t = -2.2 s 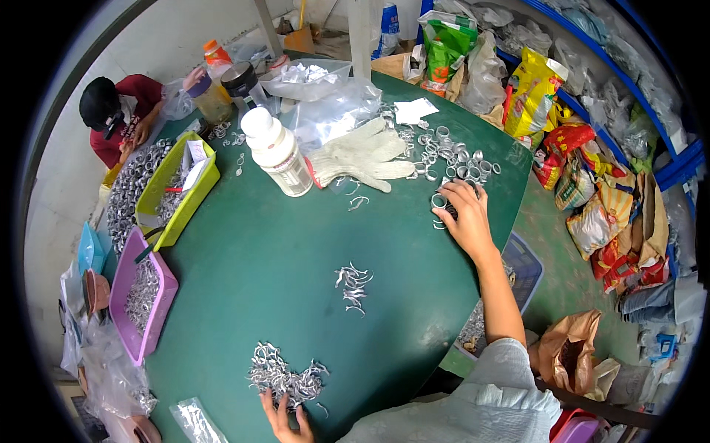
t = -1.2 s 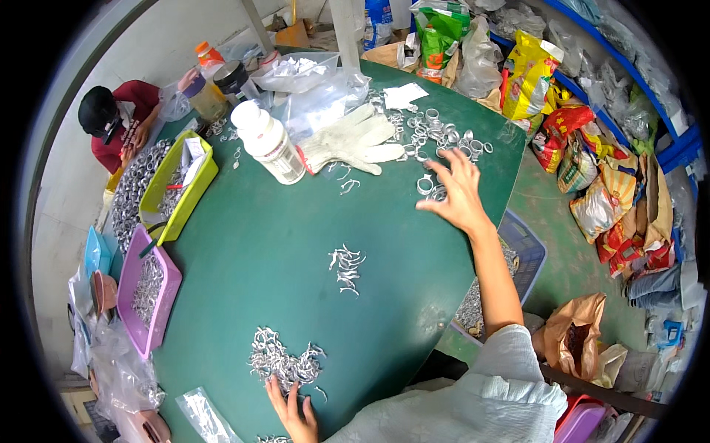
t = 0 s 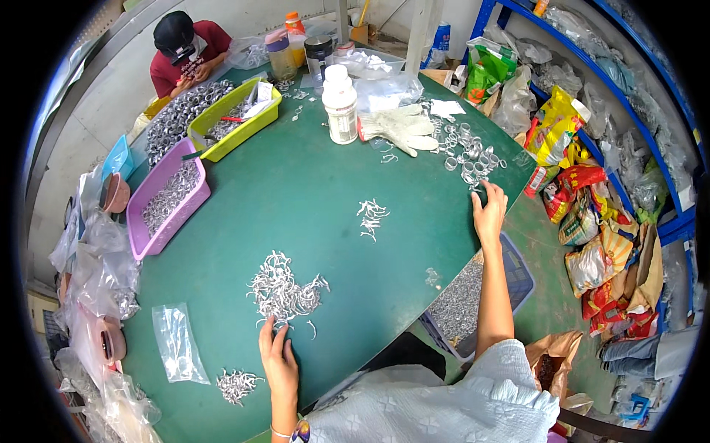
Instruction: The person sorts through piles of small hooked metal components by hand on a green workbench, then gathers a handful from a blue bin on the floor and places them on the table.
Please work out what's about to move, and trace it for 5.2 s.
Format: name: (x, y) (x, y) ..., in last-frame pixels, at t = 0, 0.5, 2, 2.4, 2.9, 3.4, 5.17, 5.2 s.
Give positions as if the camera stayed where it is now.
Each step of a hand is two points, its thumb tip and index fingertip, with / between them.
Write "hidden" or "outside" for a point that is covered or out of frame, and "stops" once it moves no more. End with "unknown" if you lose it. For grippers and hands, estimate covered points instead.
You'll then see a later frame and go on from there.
curved silver metal piece: hidden hidden (389, 303) (371, 332) (364, 352) (364, 356) (346, 361) (346, 361)
left hand: (287, 344)/(285, 328) (284, 344)/(281, 330) (380, 316)/(381, 289) (357, 342)/(356, 331) (347, 359)/(352, 348) (347, 360)/(357, 346) (335, 369)/(337, 361) (334, 370)/(337, 361)
right hand: (474, 196)/(482, 184) (467, 200)/(473, 188) (398, 301)/(391, 298) (379, 337)/(366, 326) (372, 352)/(361, 348) (368, 361)/(364, 352) (354, 362)/(346, 358) (354, 362)/(347, 358)

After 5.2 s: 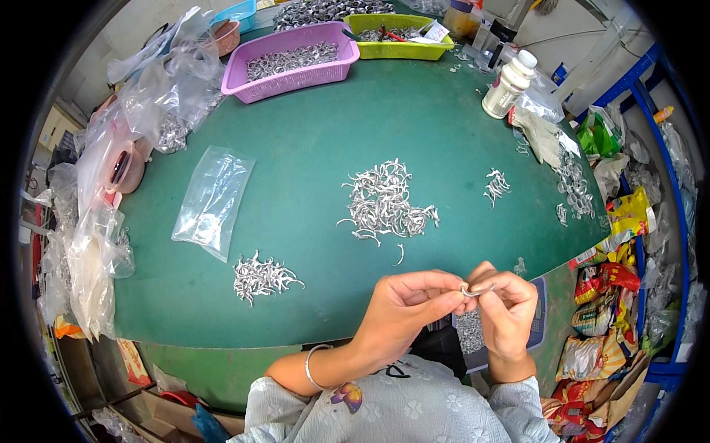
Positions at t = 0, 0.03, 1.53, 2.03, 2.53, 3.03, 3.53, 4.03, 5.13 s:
curved silver metal piece: (474, 292) (474, 292) (462, 290) (412, 295) (324, 298) hidden hidden hidden hidden
small silver metal ring: hidden hidden hidden hidden hidden hidden hidden (498, 242) (513, 231)
left hand: (454, 298)/(464, 288) (453, 298)/(464, 288) (438, 306)/(445, 292) (386, 299)/(398, 293) (313, 307)/(312, 299) (257, 288)/(249, 278) (296, 282)/(289, 266) (332, 286)/(330, 269) (375, 293)/(380, 273)
right hand: (480, 297)/(474, 289) (479, 298)/(474, 290) (472, 287)/(460, 281) (424, 290)/(416, 292) (404, 301)/(398, 295) (523, 230)/(524, 227) (534, 228)/(535, 219) (500, 252)/(506, 241) (554, 227)/(556, 228)

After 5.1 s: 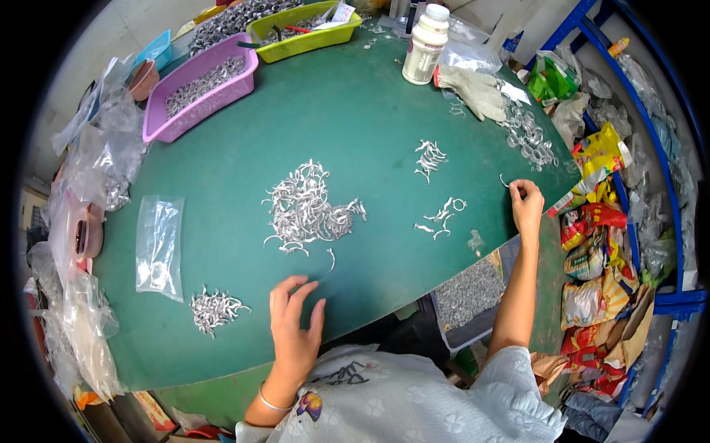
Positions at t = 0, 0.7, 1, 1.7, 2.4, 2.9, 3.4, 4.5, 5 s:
curved silver metal piece: hidden (430, 231) (383, 287) (369, 304) (360, 313) hidden hidden hidden hidden
curved silver metal piece: hidden hidden hidden hidden hidden hidden (411, 257) (376, 314) (375, 318)
left hand: (315, 304)/(312, 285) (359, 297)/(358, 271) (369, 293)/(371, 276) (349, 309)/(357, 298) (340, 317)/(347, 307) (240, 315)/(233, 308) (319, 312)/(309, 285) (359, 323)/(359, 311) (361, 327)/(361, 317)
right hand: (511, 185)/(514, 186) (433, 234)/(437, 231) (394, 285)/(394, 282) (381, 311)/(382, 303) (379, 322)/(369, 323) (468, 212)/(466, 204) (423, 251)/(424, 246) (377, 313)/(378, 304) (376, 317)/(378, 307)

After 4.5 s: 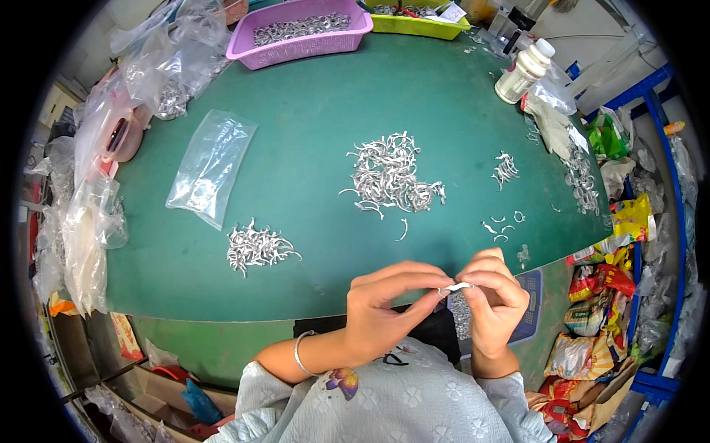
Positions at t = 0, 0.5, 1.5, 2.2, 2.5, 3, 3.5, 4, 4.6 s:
curved silver metal piece: (497, 219) (497, 219) (497, 219) (497, 219) (497, 219) (497, 219) (497, 219) (496, 219) (448, 264)
left hand: (436, 293)/(446, 280) (439, 297)/(448, 285) (440, 294)/(449, 280) (442, 301)/(451, 283) (444, 303)/(452, 284) (444, 293)/(450, 281) (429, 273)/(441, 276) (284, 263)/(280, 249) (430, 281)/(437, 268)
right hand: (455, 287)/(461, 278) (455, 290)/(462, 281) (455, 292)/(462, 281) (456, 295)/(464, 291) (458, 298)/(461, 296) (458, 289)/(460, 281) (468, 273)/(466, 267) (500, 223)/(503, 215) (453, 269)/(437, 262)

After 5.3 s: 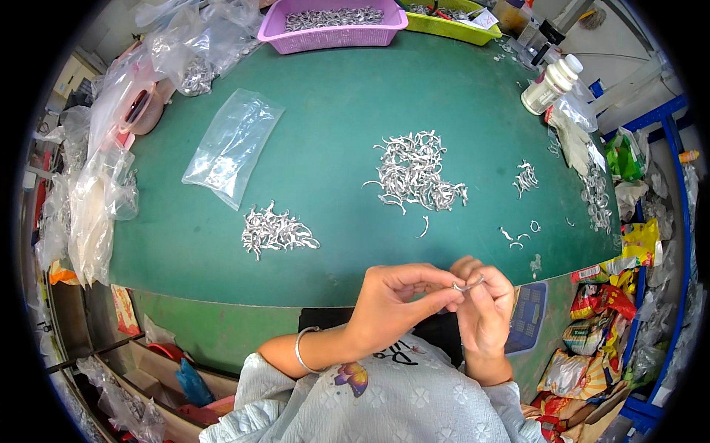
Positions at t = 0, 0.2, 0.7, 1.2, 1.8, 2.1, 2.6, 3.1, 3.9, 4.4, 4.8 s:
curved silver metal piece: (506, 234) (506, 234) (506, 234) (506, 234) (506, 234) (502, 237) (481, 251) (448, 272) (459, 292) (444, 282) (329, 239)
left hand: (451, 295)/(458, 281) (451, 295)/(460, 285) (453, 297)/(463, 288) (450, 296)/(462, 281) (315, 242)/(312, 235) (305, 245)/(299, 226) (412, 275)/(418, 249) (440, 282)/(442, 265) (441, 293)/(452, 282) (429, 289)/(436, 271) (321, 242)/(319, 234)
right hand: (470, 290)/(468, 286) (467, 294)/(470, 289) (469, 297)/(472, 294) (459, 304)/(467, 300) (514, 247)/(519, 239) (507, 238)/(510, 236) (491, 239)/(492, 233) (455, 271)/(461, 258) (478, 293)/(470, 281) (441, 296)/(452, 291) (520, 254)/(526, 249)

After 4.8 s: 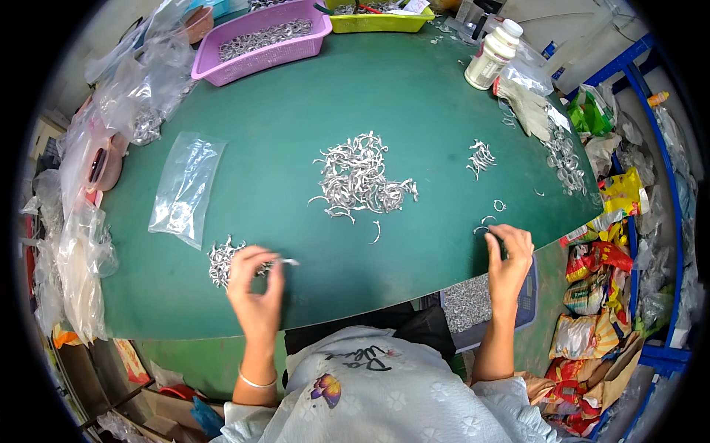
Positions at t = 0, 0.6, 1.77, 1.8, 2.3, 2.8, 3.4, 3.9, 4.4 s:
curved silver metal piece: (480, 228) (428, 274) (421, 298) (421, 298) (425, 307) (424, 308) (422, 304) (414, 315) (393, 295)
left hand: (279, 267)/(274, 259) (385, 290)/(394, 264) (407, 296)/(414, 287) (408, 297)/(414, 287) (408, 310)/(415, 295) (406, 311)/(413, 295) (401, 302)/(413, 289) (399, 309)/(410, 296) (378, 290)/(380, 275)
right hand: (487, 237)/(492, 230) (430, 277)/(430, 277) (434, 298)/(437, 291) (434, 299)/(437, 292) (433, 305)/(440, 298) (437, 302)/(438, 297) (442, 296)/(436, 293) (424, 324)/(423, 327) (427, 300)/(425, 296)

